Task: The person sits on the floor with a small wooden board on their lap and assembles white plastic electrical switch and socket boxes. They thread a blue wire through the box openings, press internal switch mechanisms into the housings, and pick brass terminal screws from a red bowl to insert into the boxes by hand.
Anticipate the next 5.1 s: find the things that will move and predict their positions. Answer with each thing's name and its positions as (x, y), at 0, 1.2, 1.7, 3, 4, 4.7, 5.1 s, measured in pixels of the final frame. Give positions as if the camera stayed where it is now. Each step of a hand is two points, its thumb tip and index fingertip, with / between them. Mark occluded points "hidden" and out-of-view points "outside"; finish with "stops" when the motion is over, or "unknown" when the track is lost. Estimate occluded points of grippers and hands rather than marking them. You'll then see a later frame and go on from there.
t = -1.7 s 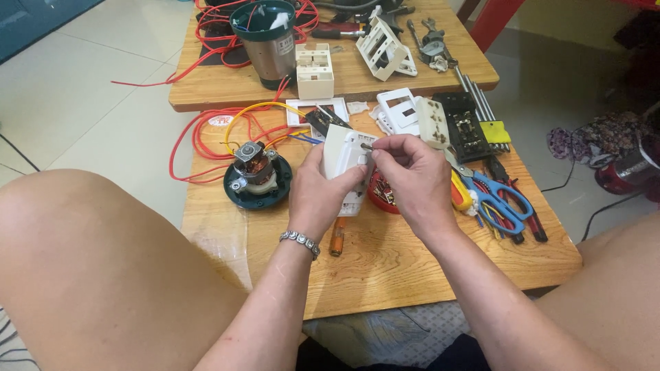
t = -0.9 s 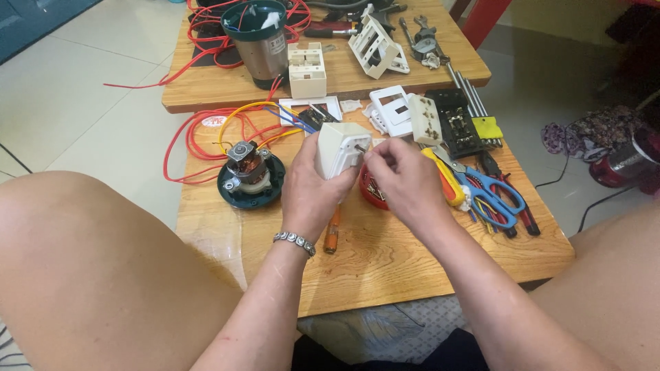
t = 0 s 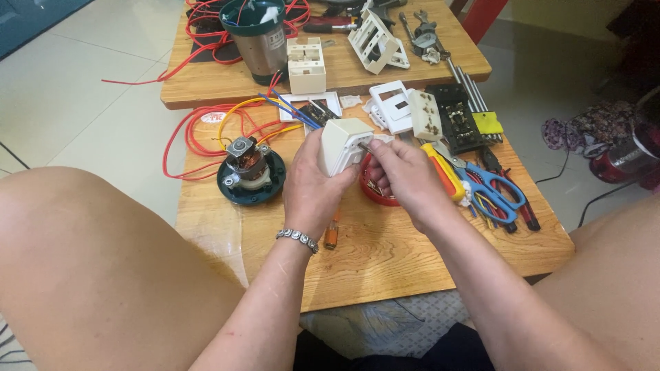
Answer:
right hand: (374, 141)/(369, 165) (375, 143)/(365, 169) (366, 150)/(368, 173) (366, 145)/(371, 166) (367, 152)/(367, 182) (370, 148)/(369, 186) (364, 148)/(366, 181)

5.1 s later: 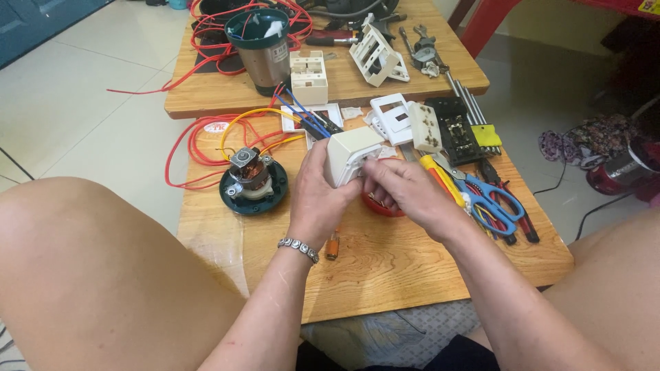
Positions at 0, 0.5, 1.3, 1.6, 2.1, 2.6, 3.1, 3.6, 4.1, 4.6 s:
right hand: (368, 159)/(369, 192) (371, 177)/(379, 181) (361, 172)/(366, 187) (377, 163)/(368, 179) (370, 160)/(364, 170) (370, 162)/(361, 181) (365, 166)/(373, 176) (369, 166)/(374, 188) (371, 163)/(367, 187) (368, 168)/(373, 172)

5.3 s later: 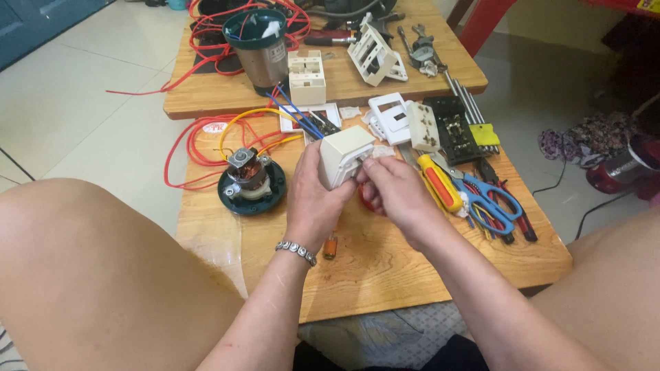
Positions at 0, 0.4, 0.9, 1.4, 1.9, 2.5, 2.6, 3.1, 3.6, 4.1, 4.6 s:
left hand: (355, 182)/(332, 143) (355, 178)/(333, 140) (356, 178)/(333, 140) (356, 179)/(333, 141) (357, 177)/(332, 138) (354, 182)/(336, 141) (355, 181)/(336, 140) (355, 181)/(337, 142) (357, 180)/(336, 129) stops
right hand: (371, 163)/(358, 181) (363, 170)/(370, 170) (365, 163)/(367, 175) (374, 160)/(361, 180) (366, 166)/(363, 179) (366, 160)/(363, 182) (369, 161)/(365, 183) (376, 161)/(364, 177) (375, 160)/(373, 169) (371, 164)/(365, 184) (377, 161)/(361, 182)

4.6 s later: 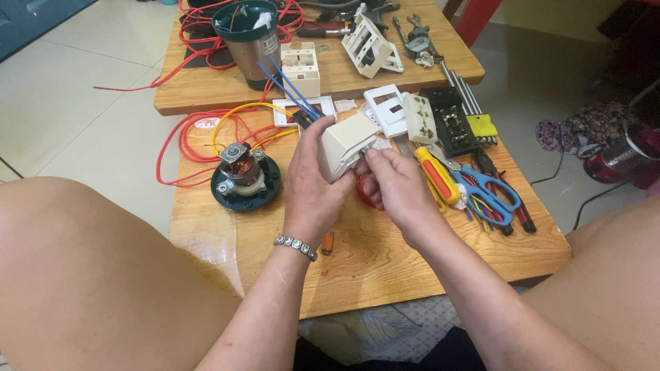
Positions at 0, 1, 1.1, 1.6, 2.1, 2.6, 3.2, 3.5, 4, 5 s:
left hand: (354, 173)/(332, 117) (353, 172)/(331, 115) (355, 172)/(332, 116) (354, 173)/(332, 116) (352, 176)/(334, 117) (352, 176)/(334, 117) (355, 175)/(335, 115) (354, 172)/(331, 115) (376, 169)/(328, 121) (376, 174)/(337, 121)
right hand: (373, 152)/(358, 174) (365, 159)/(367, 173) (367, 157)/(366, 178) (370, 153)/(361, 175) (372, 148)/(360, 168) (372, 148)/(360, 170) (365, 155)/(356, 178) (380, 143)/(360, 172) (400, 123)/(350, 163) (355, 156)/(387, 118)

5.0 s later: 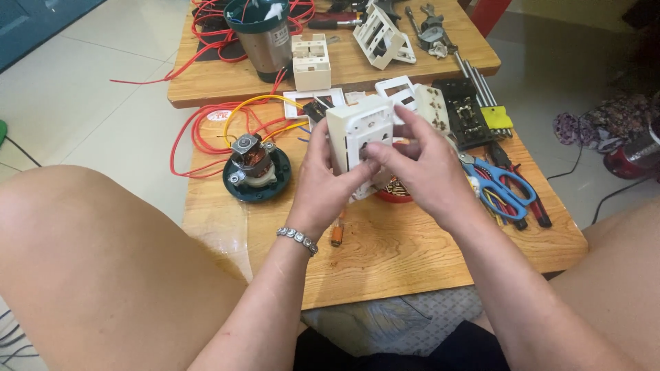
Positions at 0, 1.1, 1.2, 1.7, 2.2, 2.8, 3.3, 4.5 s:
white socket box with blue wires: (362, 139) (336, 147) (336, 147) (336, 147) (336, 149) (338, 147) (339, 145) (320, 138)
metal screw: hidden (346, 191) (346, 191) (346, 191) (351, 190) (353, 188) (351, 184) (333, 180)
left hand: (385, 165)/(346, 113) (356, 138)/(301, 108) (355, 136)/(304, 110) (360, 133)/(294, 81) (357, 134)/(311, 97) (356, 129)/(315, 98) (353, 126)/(315, 96) (335, 118)/(295, 89)
right hand: (364, 147)/(397, 109) (359, 162)/(364, 131) (359, 160)/(364, 131) (358, 158)/(363, 130) (358, 163)/(365, 132) (355, 163)/(363, 128) (360, 157)/(371, 128) (337, 153)/(342, 122)

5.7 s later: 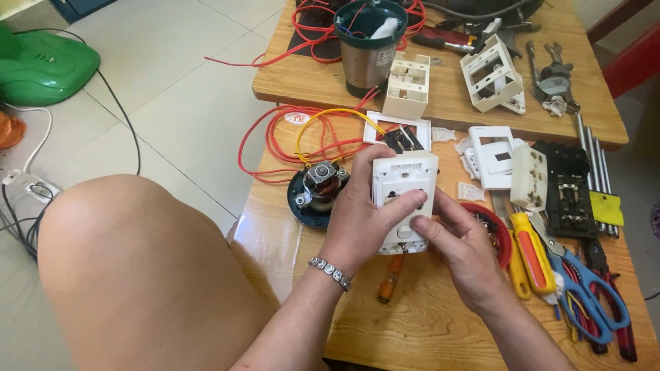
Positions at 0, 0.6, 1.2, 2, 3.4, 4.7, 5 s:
white socket box with blue wires: (404, 201) (402, 201) (402, 202) (404, 207) (415, 237) stops
left hand: (416, 199)/(389, 156) (413, 200)/(388, 156) (415, 201)/(389, 158) (418, 212)/(394, 163) (440, 237)/(419, 161) stops
right hand: (421, 224)/(417, 188) (420, 222)/(416, 189) (421, 224)/(417, 190) (424, 231)/(421, 193) (472, 257)/(463, 245) (501, 249)/(482, 237) (500, 251)/(479, 242)

